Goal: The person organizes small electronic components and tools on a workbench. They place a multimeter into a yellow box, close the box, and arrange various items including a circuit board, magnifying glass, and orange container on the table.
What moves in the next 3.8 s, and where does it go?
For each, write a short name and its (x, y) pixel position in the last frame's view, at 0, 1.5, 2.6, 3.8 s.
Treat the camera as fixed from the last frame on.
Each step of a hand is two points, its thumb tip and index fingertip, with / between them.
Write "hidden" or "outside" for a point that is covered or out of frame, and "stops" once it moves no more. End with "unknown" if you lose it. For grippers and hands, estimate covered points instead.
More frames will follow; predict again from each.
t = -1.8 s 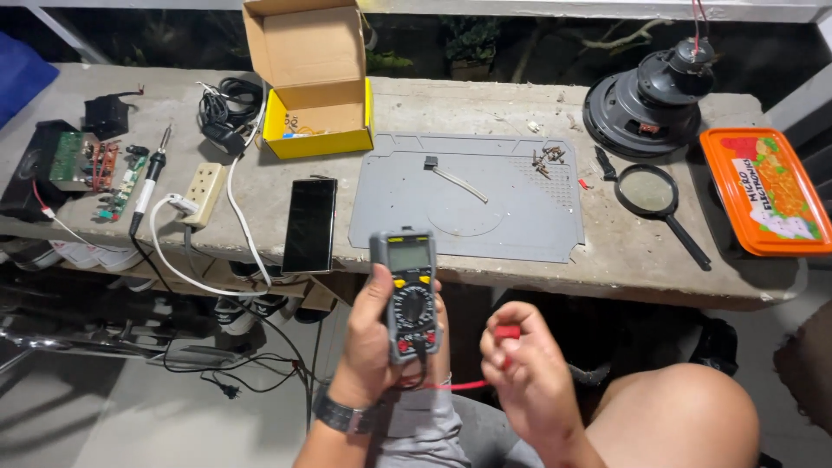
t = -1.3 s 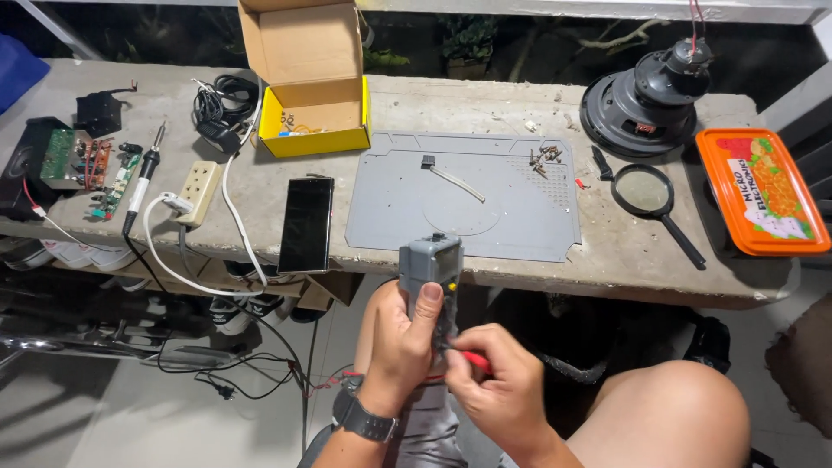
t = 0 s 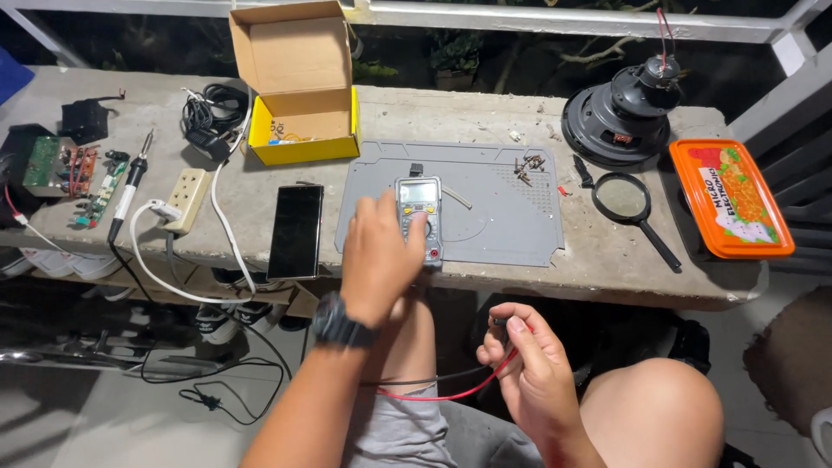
red and black test leads: (455, 387) outside outside outside
left hand: (422, 220)/(401, 208) outside outside outside
right hand: (511, 321)/(494, 313) outside outside outside

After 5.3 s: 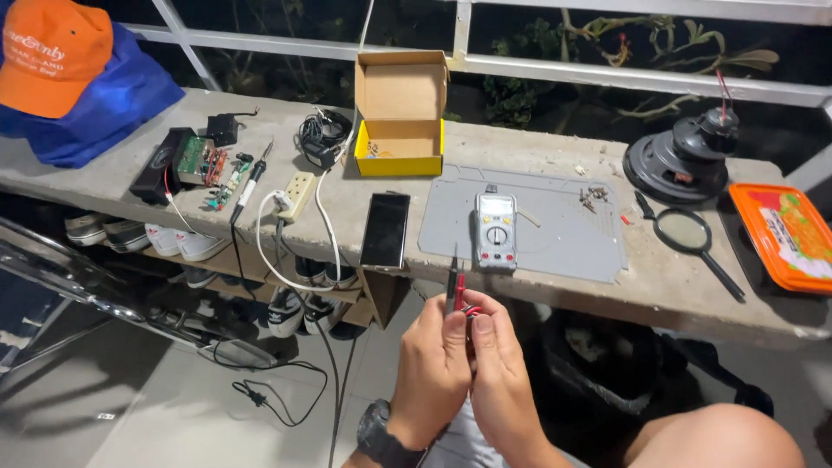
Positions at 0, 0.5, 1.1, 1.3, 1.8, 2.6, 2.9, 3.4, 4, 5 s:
gray digital multimeter: (495, 231) (495, 231) (495, 231) (495, 231) (490, 225) (576, 202) (612, 215) (583, 212) (520, 187) (512, 211)
red and black test leads: (463, 309) (466, 252) (456, 242) (466, 238) (495, 225) (608, 214) (646, 225) (616, 214) (540, 201) (573, 207)
yellow cardboard box: (400, 138) (400, 138) (400, 138) (400, 138) (399, 135) (443, 137) (503, 199) (519, 219) (521, 211) (521, 211)
left hand: (460, 314)/(467, 310) (462, 257)/(461, 245) (440, 286)/(408, 209) (443, 259)/(409, 206) (407, 180)/(407, 149) (453, 167)/(456, 171) (514, 241)/(514, 243) (498, 247)/(503, 229) (550, 191)/(503, 169) (506, 229)/(514, 192)
right hand: (483, 316)/(461, 296) (463, 261)/(458, 243) (434, 229)/(430, 238) (445, 228)/(445, 231) (466, 232)/(506, 201) (575, 201)/(583, 179) (606, 226)/(621, 191) (590, 238)/(584, 168) (516, 204)/(543, 165) (551, 218)/(554, 195)

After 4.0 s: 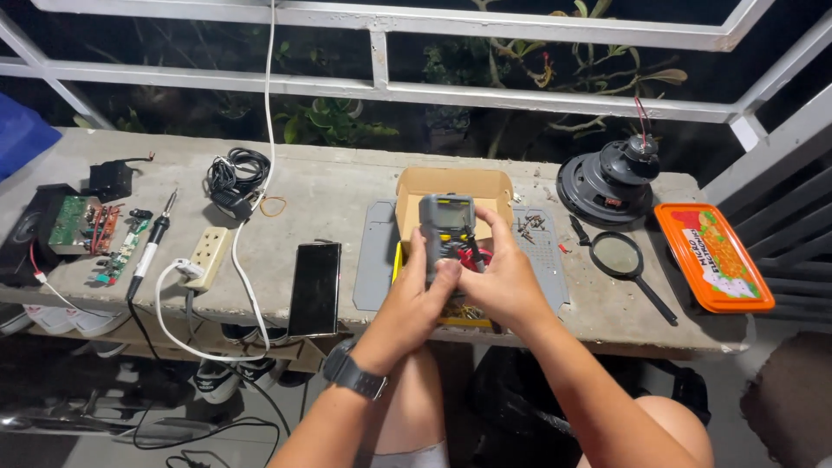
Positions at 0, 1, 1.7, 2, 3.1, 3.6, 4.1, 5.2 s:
gray digital multimeter: (450, 247) (446, 266) (453, 269) stops
red and black test leads: (473, 257) (507, 255) (503, 247) (428, 281) (468, 294) (467, 299) (467, 302) (476, 302)
left hand: (478, 264)/(431, 227) (441, 289)/(446, 245) (441, 261)/(448, 240) (416, 249)/(418, 228) (451, 304)/(456, 301) (454, 309)/(449, 316) (452, 307)/(449, 306) (456, 320)/(458, 299)
right hand: (447, 266)/(473, 215) (487, 269)/(488, 242) (482, 255)/(484, 232) (431, 290)/(435, 269) (487, 304)/(477, 301) (477, 318)/(473, 308) (474, 323)/(471, 312) (505, 232)/(511, 205)

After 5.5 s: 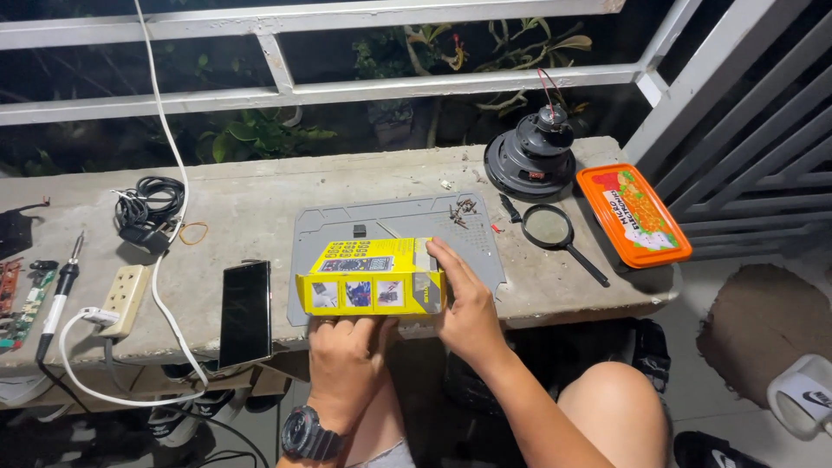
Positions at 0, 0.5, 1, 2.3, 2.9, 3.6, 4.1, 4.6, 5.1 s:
yellow cardboard box: (373, 279) (377, 282) (384, 281) (382, 268) (386, 291) (389, 294) (388, 294) (386, 287) (387, 281)
left hand: (392, 326)/(375, 329) (294, 306)/(281, 290) (301, 293)/(316, 267) (345, 286)/(339, 277) (340, 340)/(299, 283) (356, 358)/(324, 312) (351, 358)/(324, 312) (336, 334)/(326, 306) (331, 327)/(325, 286)
right hand: (419, 298)/(427, 245) (426, 302)/(427, 251) (439, 308)/(436, 259) (436, 268)/(434, 232) (426, 357)/(437, 273) (439, 343)/(447, 310) (438, 346)/(445, 316) (438, 336)/(443, 290) (444, 322)/(435, 289)

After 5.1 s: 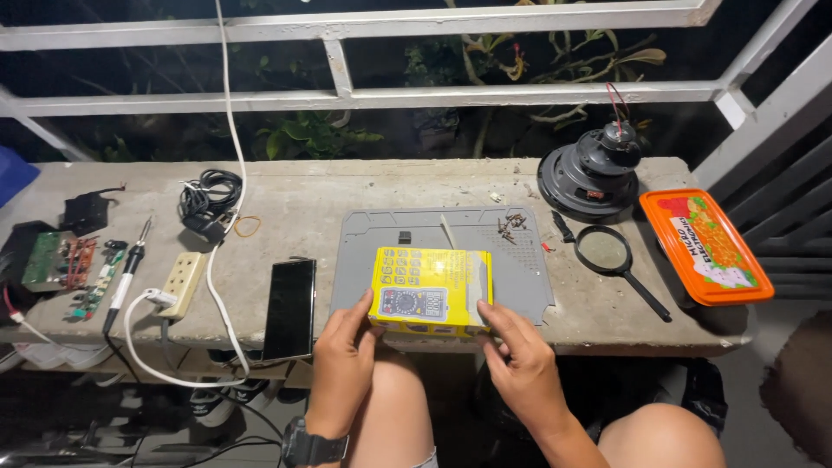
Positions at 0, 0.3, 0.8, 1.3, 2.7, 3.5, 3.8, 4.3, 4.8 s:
yellow cardboard box: (430, 291) (432, 291) (437, 290) (429, 275) (330, 193) stops
small black electronic component: (404, 237) (404, 237) (404, 237) hidden (411, 234) (454, 244) (452, 244) (455, 242) (461, 249)
left hand: (370, 332)/(368, 290) (372, 326)/(373, 294) (422, 335)/(446, 258) (427, 318)/(424, 238) (418, 235)/(415, 226) (454, 254)/(453, 227) (457, 249)/(452, 232) (460, 246)/(459, 239) (469, 259)/(458, 239)
right hand: (486, 340)/(480, 305) (483, 336)/(481, 311) (492, 338)/(506, 298) (498, 333)/(513, 296) (497, 333)/(495, 314) stops

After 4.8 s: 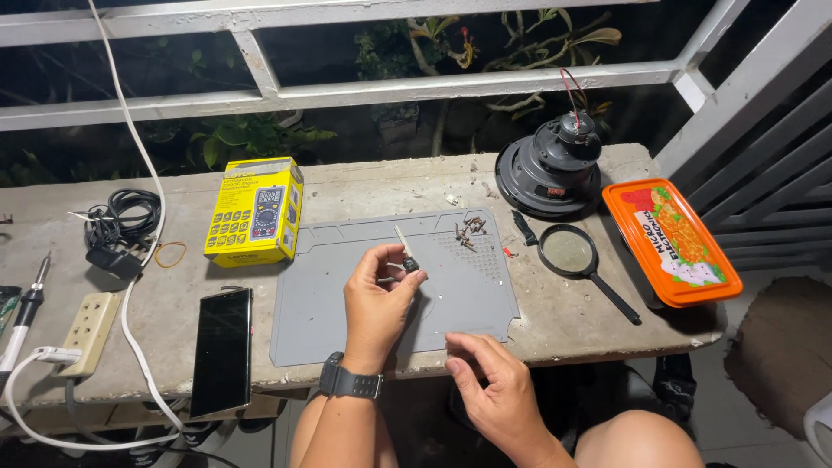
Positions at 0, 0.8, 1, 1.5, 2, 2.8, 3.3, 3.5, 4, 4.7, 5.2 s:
small black electronic component: (411, 264) (405, 258) (405, 257) (405, 257) (410, 263) (427, 245) (440, 219) (441, 224) (459, 227) stops
left hand: (421, 274)/(407, 253) (402, 265)/(406, 246) (402, 265)/(406, 246) (404, 266)/(407, 247) (416, 274)/(408, 247) (429, 254)/(431, 227) (438, 224)/(445, 201) (442, 231)/(447, 205) (458, 249)/(463, 216) (565, 359)/(497, 289) (467, 269)/(423, 244)
right hand: (450, 359)/(446, 340) (449, 360)/(445, 341) (449, 359)/(445, 341) (449, 359)/(446, 340) (449, 360)/(446, 341) (450, 358)/(447, 340) (451, 359)/(446, 341) (451, 359)/(447, 342) (452, 358)/(450, 345) (572, 325)/(489, 293) (563, 390)/(455, 323)

